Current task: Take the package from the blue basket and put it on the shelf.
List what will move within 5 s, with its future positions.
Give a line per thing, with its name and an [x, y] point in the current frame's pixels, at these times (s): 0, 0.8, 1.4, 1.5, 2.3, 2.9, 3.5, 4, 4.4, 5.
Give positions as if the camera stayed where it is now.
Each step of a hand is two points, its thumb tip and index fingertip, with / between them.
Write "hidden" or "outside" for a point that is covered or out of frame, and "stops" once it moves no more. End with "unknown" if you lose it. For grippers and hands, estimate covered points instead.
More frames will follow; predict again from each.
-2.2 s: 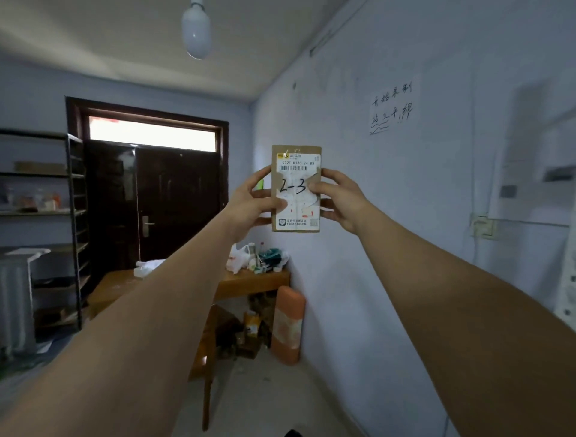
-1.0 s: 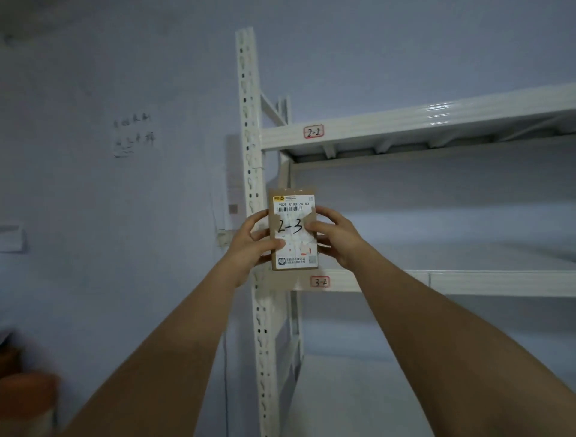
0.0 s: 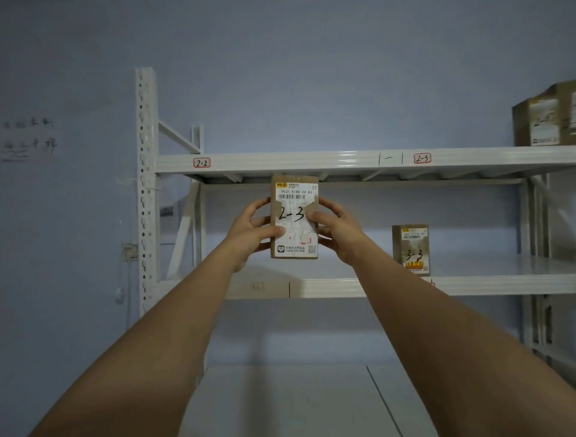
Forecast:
cardboard box with white label marked 2-3: [294, 217] [368, 136] [442, 112] [442, 112] [434, 125] [425, 128] [427, 129] [428, 133] hidden hidden
left hand: [284, 231]/[273, 200] [359, 147]/[350, 135] [430, 129]/[420, 105] [429, 128]/[419, 105] [424, 137]/[404, 122] [417, 142]/[402, 137] [415, 136]/[392, 125] [356, 154]/[350, 155] [208, 256]/[203, 260] outside
right hand: [306, 216]/[312, 199] [377, 150]/[382, 141] [448, 123]/[449, 110] [445, 124]/[446, 111] [426, 139]/[427, 134] [420, 139]/[422, 139] [421, 137]/[427, 137] [388, 144]/[383, 144] [225, 266]/[228, 252] outside

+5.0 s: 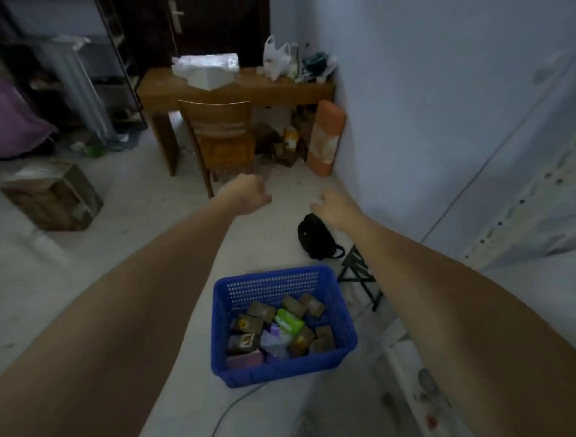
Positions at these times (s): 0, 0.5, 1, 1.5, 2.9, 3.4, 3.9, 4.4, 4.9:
cardboard box marked 4-4 with red and yellow label: [243, 343] [243, 343] [243, 343] [243, 343] [241, 304] [236, 218] [218, 55] outside outside
left hand: [271, 195]/[262, 198] [249, 239]/[244, 238] [238, 286]/[235, 287] [247, 314]/[244, 315] [239, 301]/[230, 308] [235, 218]/[230, 212] [218, 50]/[203, 41] outside outside
right hand: [312, 205]/[321, 199] [272, 234]/[279, 234] [271, 271]/[274, 270] [267, 311]/[272, 312] [252, 304]/[252, 304] [243, 218]/[242, 221] [227, 55]/[226, 58] outside outside

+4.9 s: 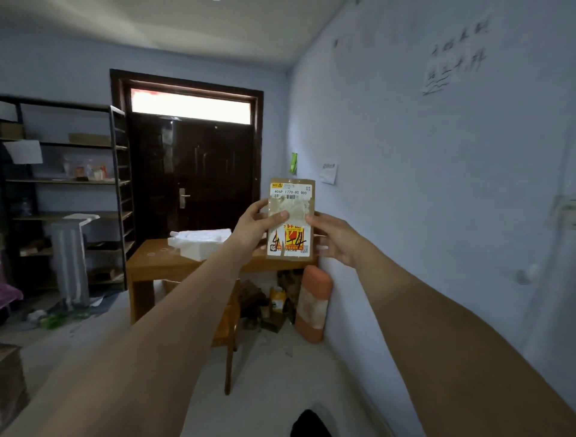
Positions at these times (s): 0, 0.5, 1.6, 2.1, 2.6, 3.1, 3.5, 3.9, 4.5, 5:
cardboard box marked 4-4 with red and yellow label: [291, 220] [481, 235] hidden hidden hidden hidden hidden hidden hidden hidden
left hand: [288, 216]/[275, 202] [458, 279]/[449, 255] unknown
right hand: [303, 218]/[299, 217] [508, 238]/[499, 236] unknown

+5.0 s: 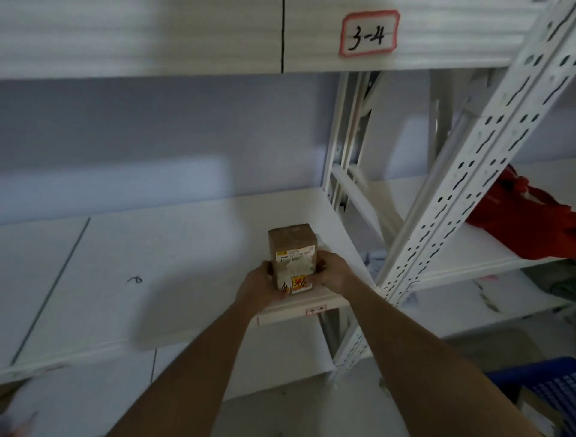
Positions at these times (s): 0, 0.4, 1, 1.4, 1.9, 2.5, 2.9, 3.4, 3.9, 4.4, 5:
left hand: [290, 293]/[276, 270] [290, 293]/[276, 270] [271, 315]/[248, 269] [229, 312]/[200, 272] outside unknown
right hand: [307, 283]/[306, 262] [311, 275]/[308, 260] [317, 294]/[317, 277] [272, 319]/[283, 316] outside outside unknown

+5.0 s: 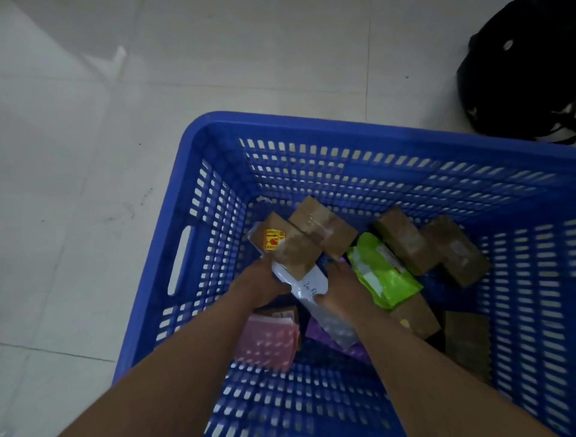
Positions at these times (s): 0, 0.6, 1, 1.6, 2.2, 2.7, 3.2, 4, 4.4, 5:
cardboard box with white label marked 4-4: [285, 244] [280, 253] [321, 208] hidden hidden hidden hidden hidden hidden hidden
left hand: [293, 287]/[285, 261] [272, 268]/[266, 269] [246, 171]/[240, 191] unknown
right hand: [314, 293]/[323, 267] [271, 275]/[300, 254] [333, 160]/[328, 213] unknown

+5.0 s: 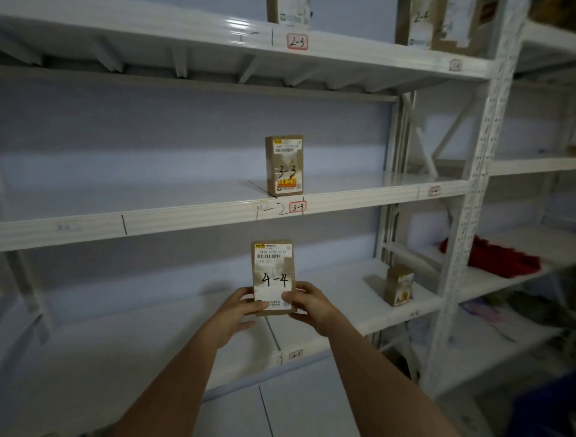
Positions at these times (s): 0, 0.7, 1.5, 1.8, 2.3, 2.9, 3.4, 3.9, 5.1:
cardboard box with white label marked 4-4: [273, 277] [324, 296] [396, 291] [387, 288] [379, 292] [386, 293] [384, 293] [381, 290] hidden
left hand: [269, 304]/[262, 292] [319, 321]/[312, 309] [406, 312]/[387, 303] [391, 308]/[379, 296] [386, 306]/[373, 298] [392, 307]/[377, 299] [388, 312]/[376, 305] [385, 309]/[370, 305] outside
right hand: [283, 296]/[286, 288] [331, 317]/[331, 309] [409, 307]/[405, 302] [395, 301]/[395, 298] [391, 308]/[387, 302] [403, 309]/[393, 307] [403, 309]/[397, 309] [403, 304]/[400, 304] outside

